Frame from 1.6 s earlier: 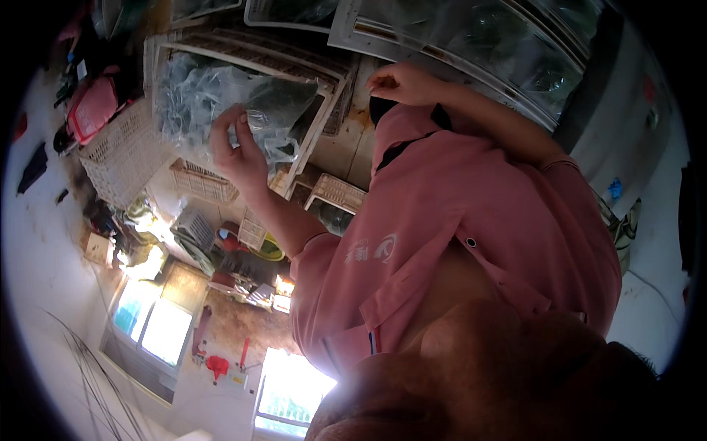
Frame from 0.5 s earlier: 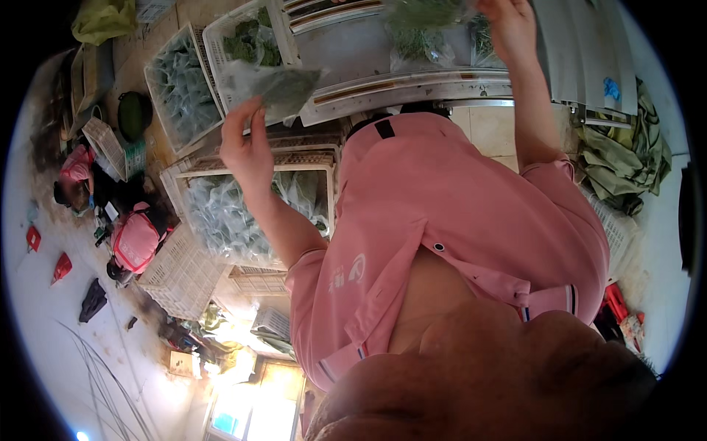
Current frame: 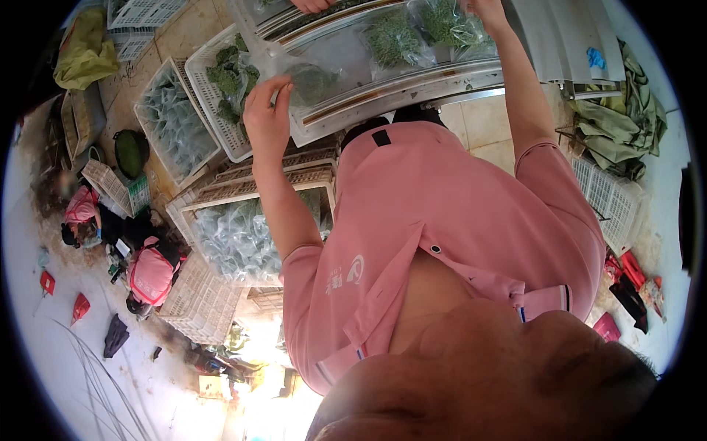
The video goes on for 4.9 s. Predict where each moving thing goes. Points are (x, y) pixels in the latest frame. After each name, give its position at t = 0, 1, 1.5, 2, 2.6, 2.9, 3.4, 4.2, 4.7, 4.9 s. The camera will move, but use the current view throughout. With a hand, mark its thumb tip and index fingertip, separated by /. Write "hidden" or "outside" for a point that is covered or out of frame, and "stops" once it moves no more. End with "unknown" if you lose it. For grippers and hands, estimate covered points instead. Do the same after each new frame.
clear bag of green peppercorns: (309, 83) (309, 67) (309, 63) (315, 69) (313, 56) stops
clear bag of green peppercorns: (453, 22) (444, 20) (444, 20) (444, 20) (444, 20) (444, 20) (444, 20) (464, 5) (350, 54) (344, 77)
left hand: (287, 87)/(285, 81) (300, 100)/(296, 92) (302, 90)/(290, 79) (304, 104)/(297, 87) (313, 58)/(288, 40) (332, 56)/(310, 34) (346, 44)/(318, 24) outside (324, 68)/(318, 66) (321, 100)/(317, 99)
right hand: outside (356, 57)/(353, 60) (354, 76)/(350, 61) (355, 74)/(359, 71) (358, 43)/(355, 15) (355, 54)/(350, 18) (391, 44)/(392, 24) (467, 22)/(472, 5) (447, 19)/(449, 0) (431, 50)/(434, 50)

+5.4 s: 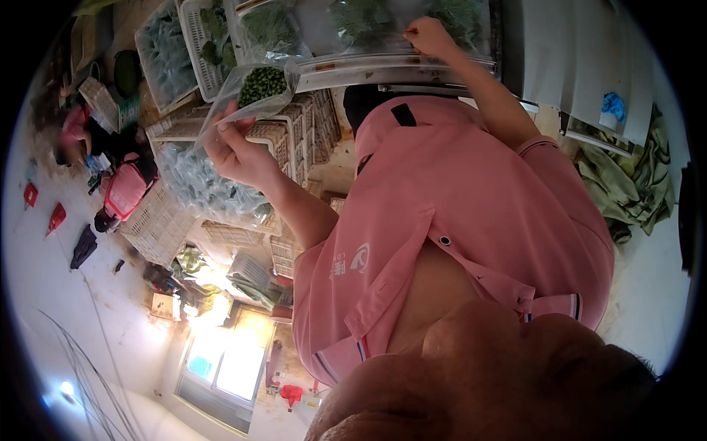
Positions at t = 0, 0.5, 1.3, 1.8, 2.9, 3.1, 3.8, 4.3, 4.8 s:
clear bag of green peppercorns: (260, 86) (260, 93) (323, 22) (329, 19) (322, 24) stops
left hand: (219, 122)/(223, 115) (223, 125)/(228, 121) (288, 5)/(279, 9) (344, 8)/outside (348, 1)/outside outside (332, 4)/outside (297, 1)/outside (362, 29)/outside
right hand: (403, 35)/(407, 38) (400, 41)/(406, 32) outside outside outside outside outside (342, 1)/outside (474, 37)/(471, 23)

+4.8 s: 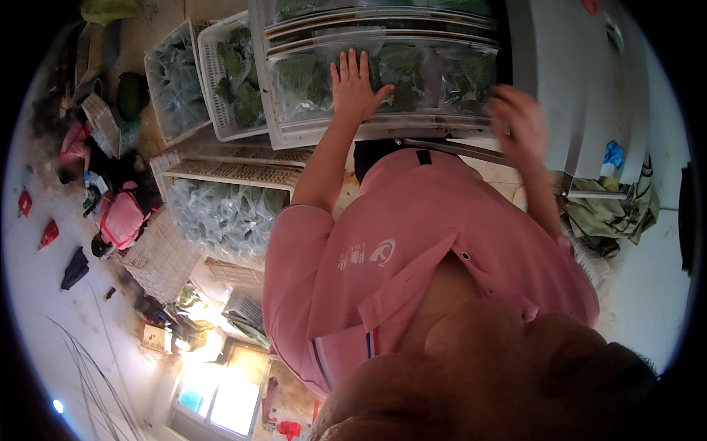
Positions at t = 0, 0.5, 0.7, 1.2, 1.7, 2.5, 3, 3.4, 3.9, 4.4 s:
steel vacuum sealer lid: (591, 94) (578, 125) (568, 130) (478, 104) (384, 50) (402, 30) stops
vacuum-sealed green pack: hidden hidden hidden hidden (552, 106) (552, 106) (563, 93) (583, 103) (591, 101) (619, 116)
vacuum-sealed green pack: hidden hidden hidden hidden (588, 107) (588, 107) (588, 107) (588, 107) (597, 99) (623, 114)
vacuum-sealed green pack: hidden hidden hidden hidden (611, 132) (611, 132) (611, 132) (623, 134) (631, 123) (632, 136)
left hand: (391, 85)/(363, 51) (390, 85)/(363, 54) (410, 123)/(386, 82) (450, 235)/(465, 228) (350, 159)/(345, 157) (536, 177)/(540, 146) (558, 109)/(550, 73) (581, 115)/(569, 80) (587, 116)/(576, 82) (615, 126)/(611, 98)
right hand: (502, 108)/(502, 97) (591, 191)/(597, 188) (594, 193)/(595, 201) (496, 194)/(505, 203) (377, 166)/(380, 158) (529, 197)/(533, 191) (562, 207)/(562, 206) (600, 142)/(620, 139) (603, 125)/(620, 115) (611, 127)/(613, 125)

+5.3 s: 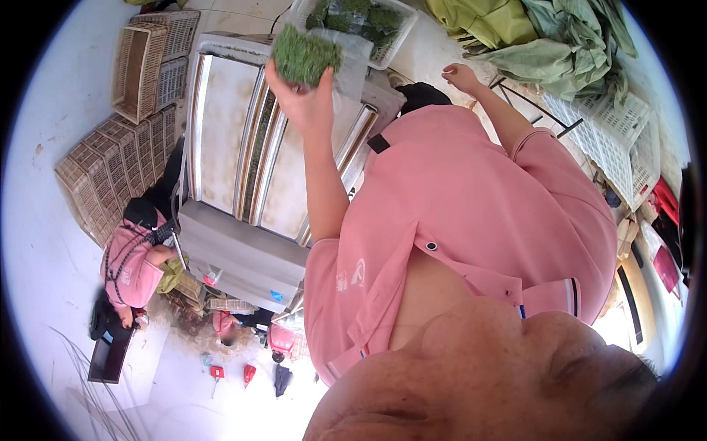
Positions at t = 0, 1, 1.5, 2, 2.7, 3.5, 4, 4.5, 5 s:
left hand: (330, 72)/(272, 59) (341, 161)/(325, 160) (328, 193)/(318, 195) (316, 196)/(300, 203) (317, 200)/(299, 207) (315, 198)/(298, 206) (313, 232)/(301, 240) (323, 314)/(330, 321) (324, 312)/(323, 323)
right hand: (441, 76)/(443, 72) (348, 63)/(345, 58) (346, 133)/(346, 124) (298, 359)/(305, 355) (289, 398)/(299, 396) (315, 154)/(318, 144) (329, 205)/(327, 200) (327, 317)/(323, 316) (303, 321)/(299, 326)

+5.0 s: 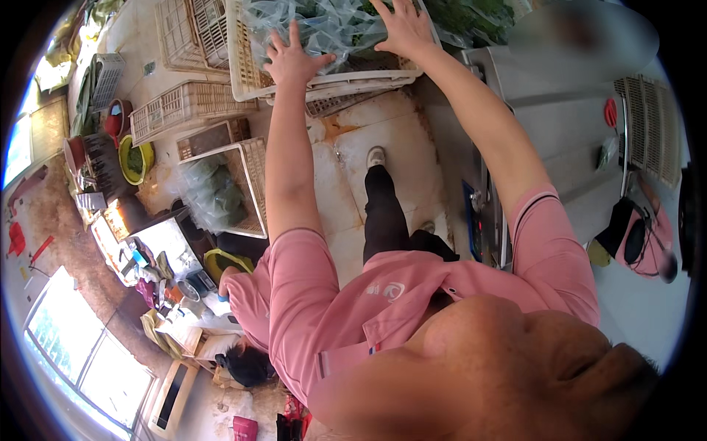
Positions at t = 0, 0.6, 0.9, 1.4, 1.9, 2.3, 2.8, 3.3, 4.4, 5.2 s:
clear bag of green peppercorns: hidden (390, 5) (574, 146) (545, 337) (536, 317) (538, 323) (536, 315) (526, 333) (524, 328) (528, 340)
clear bag of green peppercorns: hidden outside (572, 93) (568, 317) (553, 302) stops
clear bag of green peppercorns: hidden (327, 32) (477, 116) (560, 318) (548, 288) (551, 297) stops
clear bag of green peppercorns: hidden (274, 24) (508, 118) (573, 340) (565, 300) (570, 313) stops
left hand: (332, 59)/(292, 22) (297, 48)/(304, 30) (459, 158)/(500, 143) (571, 304)/(577, 305) (563, 284)/(571, 274) (565, 299)/(581, 284) (533, 310)/(539, 308) (523, 322)/(527, 322) (506, 310)/(515, 307) (502, 316)/(514, 309)
right hand: (381, 15)/outside (405, 42)/(406, 39) (561, 211)/(573, 202) (552, 335)/(555, 336) (544, 316)/(552, 315) (543, 319)/(561, 328) (533, 322)/(533, 320) (522, 339)/(520, 334) (501, 328)/(504, 326) (489, 338)/(495, 334)

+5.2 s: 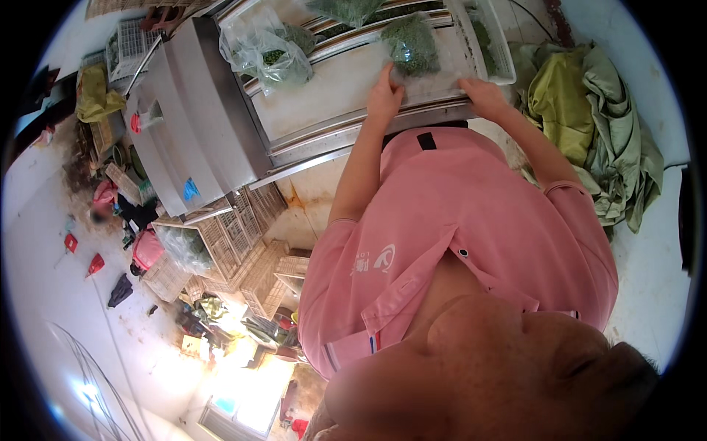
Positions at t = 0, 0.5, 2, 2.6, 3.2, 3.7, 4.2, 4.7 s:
clear bag of green peppercorns: (411, 46) (414, 61) stops
clear bag of green peppercorns: (283, 63) (283, 63) (277, 68) (289, 82) (309, 99) (323, 80) (341, 70) (349, 77)
left hand: (402, 90)/(390, 66) (392, 96)/(379, 71) (285, 104)/(271, 101) (276, 107)/(275, 97) (285, 110)/(298, 111) (317, 113)/(306, 98) (333, 100)/(323, 86) (338, 114)/(335, 100)
right hand: (472, 99)/(463, 87) (462, 108)/(456, 100) (299, 56)/(296, 53) (319, 69)/(314, 67) (333, 100)/(336, 106) (367, 67)/(365, 68) (386, 85)/(391, 78) (384, 90)/(395, 91)

